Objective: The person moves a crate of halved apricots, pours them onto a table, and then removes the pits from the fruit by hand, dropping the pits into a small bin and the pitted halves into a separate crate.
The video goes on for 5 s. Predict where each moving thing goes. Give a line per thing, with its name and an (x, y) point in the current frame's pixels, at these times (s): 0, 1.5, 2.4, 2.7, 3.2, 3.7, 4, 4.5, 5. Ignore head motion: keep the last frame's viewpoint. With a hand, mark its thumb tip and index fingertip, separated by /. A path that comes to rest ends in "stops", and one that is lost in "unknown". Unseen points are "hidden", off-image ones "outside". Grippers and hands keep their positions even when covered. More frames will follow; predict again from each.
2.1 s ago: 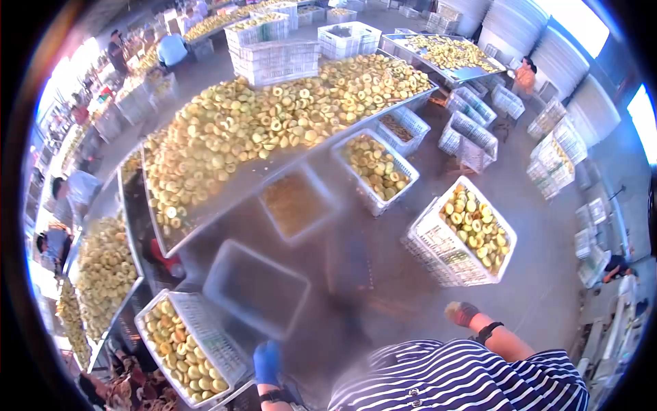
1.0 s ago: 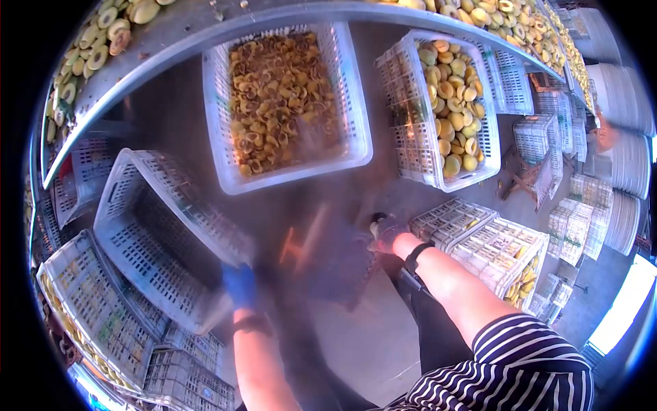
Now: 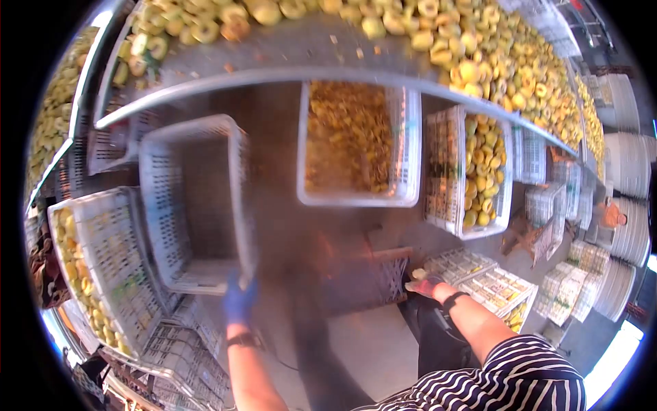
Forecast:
white perforated plastic crate, nearly empty: (197, 206) (176, 194) stops
left hand: (254, 282)/(232, 270) outside outside outside outside outside outside (141, 80)/(124, 89) (337, 71)/(345, 75)
right hand: (407, 288)/(414, 275) (434, 14)/(431, 11) outside outside outside outside (403, 34)/(394, 21) (399, 190)/(396, 185) (366, 274)/(366, 272)

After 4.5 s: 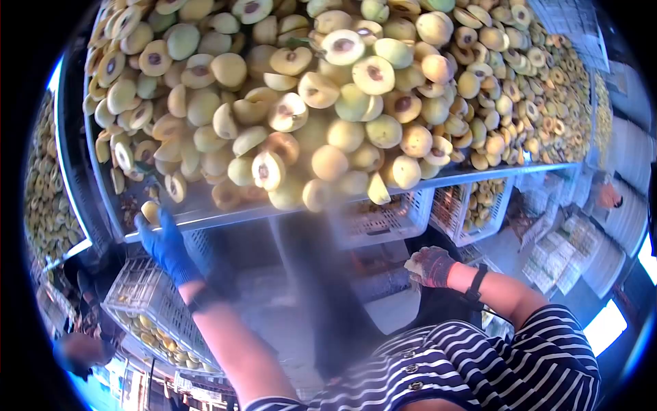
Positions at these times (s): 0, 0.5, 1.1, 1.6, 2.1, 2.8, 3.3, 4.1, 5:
small folding stool: (380, 273) (385, 270) (398, 259) hidden hidden hidden hidden hidden hidden
small pitting knife: hidden hidden hidden hidden hidden hidden hidden (449, 266) (431, 241)
yellow apricot half: hidden hidden hidden hidden hidden hidden (403, 222) (442, 286) (427, 244)
left hand: (163, 208)/(144, 214) (383, 240)/(387, 227) (375, 231)/(375, 221) (390, 248)/(393, 237) (353, 346)/(352, 338) (374, 225)/(366, 209) (411, 229)/(413, 217) (437, 293)/(452, 278) (418, 246)/(434, 227)
right hand: (414, 277)/(413, 268) (384, 283)/(384, 280) (378, 263)/(375, 260) (373, 251)/(368, 247) (377, 265)/(372, 262) (379, 185)/(376, 179) (395, 213)/(390, 206) (439, 276)/(443, 268) (426, 250)/(435, 239)

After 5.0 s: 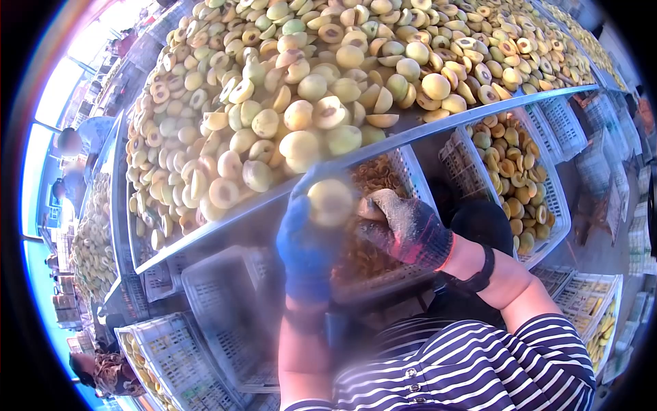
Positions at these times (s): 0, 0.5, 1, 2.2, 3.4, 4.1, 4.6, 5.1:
small pitting knife: (359, 209) (361, 206) (361, 217) (370, 224) (375, 240) (388, 224) (362, 225) (358, 223)
yellow apricot half: (331, 201) (339, 202) (343, 219) (353, 218) (351, 231) hidden hidden hidden
yellow apricot half: hidden hidden hidden hidden hidden (258, 163) (337, 214) (337, 211)
left hand: (296, 195)/(321, 168) (329, 197)/(330, 171) (344, 206)/(347, 186) (336, 208)/(356, 193) (333, 206)/(351, 201) (268, 166)/(250, 158) (307, 196)/(334, 177) (314, 198)/(330, 183)
right hand: (363, 229)/(367, 205) (361, 227)/(363, 196) (370, 234)/(367, 211) (364, 250)/(367, 234) (387, 272)/(373, 262) (402, 237)/(397, 220) (353, 245)/(360, 227) (348, 249)/(354, 231)

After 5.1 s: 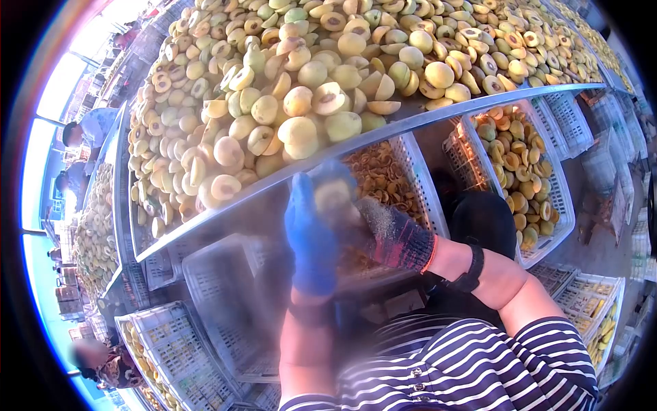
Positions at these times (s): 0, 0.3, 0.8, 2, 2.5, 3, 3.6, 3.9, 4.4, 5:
small pitting knife: (355, 211) (354, 207) (355, 220) (339, 260) (350, 268) (393, 229) (253, 357) (275, 351) (328, 275) (362, 221)
yellow apricot half: (333, 197) (336, 197) (347, 201) (333, 213) (353, 230) (251, 246) (272, 297) (300, 271) (247, 314) (254, 260)
left hand: (309, 183)/(327, 169) (319, 186)/(327, 161) (317, 197)/(335, 190) (303, 253)/(312, 214) (335, 229)/(360, 232) (200, 274)/(224, 245) (233, 365)/(209, 342) (236, 369)/(232, 345) (228, 357)/(215, 344) (297, 334)/(295, 330)
right hand: (344, 237)/(350, 219) (351, 232)/(351, 210) (357, 239)/(356, 226) (345, 293)/(339, 288) (352, 294)/(341, 287) (394, 254)/(385, 234) (265, 374)/(248, 366) (278, 366)/(263, 364) (327, 312)/(320, 282) (366, 233)/(367, 222)

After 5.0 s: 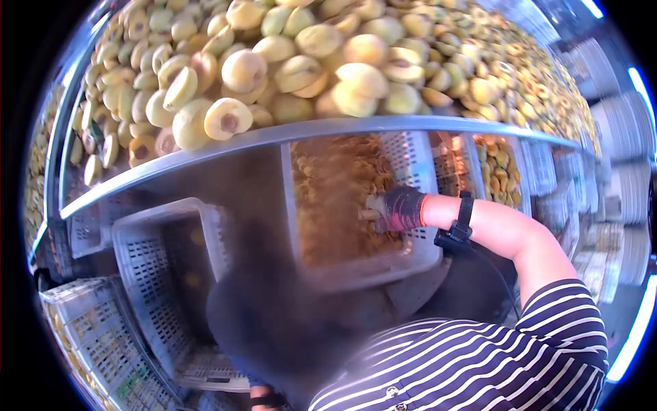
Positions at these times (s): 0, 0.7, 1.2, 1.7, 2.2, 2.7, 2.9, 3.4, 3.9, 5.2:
white perforated plastic crate, nearly empty: (180, 293) (202, 291) (201, 297) (208, 305) (196, 299) stops
white crate of apricot pits: (357, 208) (316, 194) (317, 208) (328, 234) stops
small folding stool: hidden hidden (361, 329) (361, 329) (389, 356) hidden hidden hidden hidden (423, 390)
small pitting knife: (366, 214) hidden hidden (307, 242) hidden hidden hidden hidden hidden hidden
left hand: (253, 337)/(249, 331) (254, 343)/(240, 330) (255, 338)/(241, 330) (248, 335)/(236, 329) (267, 399)/(254, 396) outside outside outside (409, 407)/(412, 405) outside
right hand: (374, 230)/(372, 217) (345, 272)/(331, 261) (347, 288)/(342, 269) (352, 324)/(333, 305) (397, 351)/(391, 345) (371, 388)/(360, 373) (316, 402)/(306, 389) outside outside (309, 387)/(312, 381)

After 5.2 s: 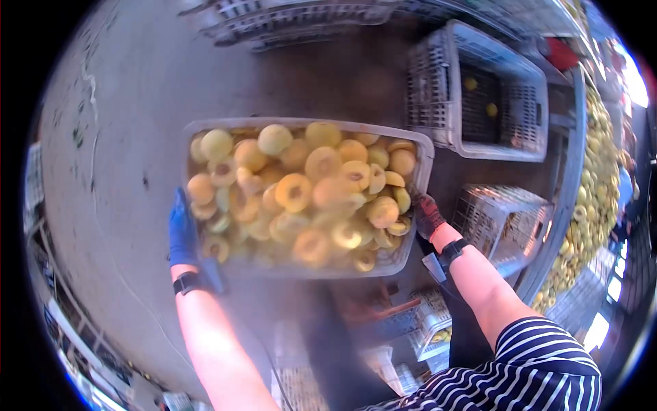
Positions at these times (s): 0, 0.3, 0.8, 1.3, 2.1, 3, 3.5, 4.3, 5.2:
white crate of halved apricots: (304, 197) (305, 193) (346, 252) (424, 307) (589, 242) (587, 238) (533, 211) (576, 219) (592, 222)
left hand: (177, 194)/(191, 190) (184, 188)/(196, 182) (208, 253)/(220, 245) (293, 297)/(287, 278) (629, 198)/(629, 195) (631, 191)/(624, 186) (603, 191)/(592, 186) (631, 212)/(618, 203) (624, 182)/(619, 160)
right hand: (410, 190)/(400, 189) (405, 199)/(400, 195) (437, 243)/(431, 238) (533, 293)/(515, 278) (570, 310)/(574, 305) (575, 308)/(579, 301) (569, 319)/(565, 316) (589, 332)/(588, 325) (587, 299)/(583, 303)

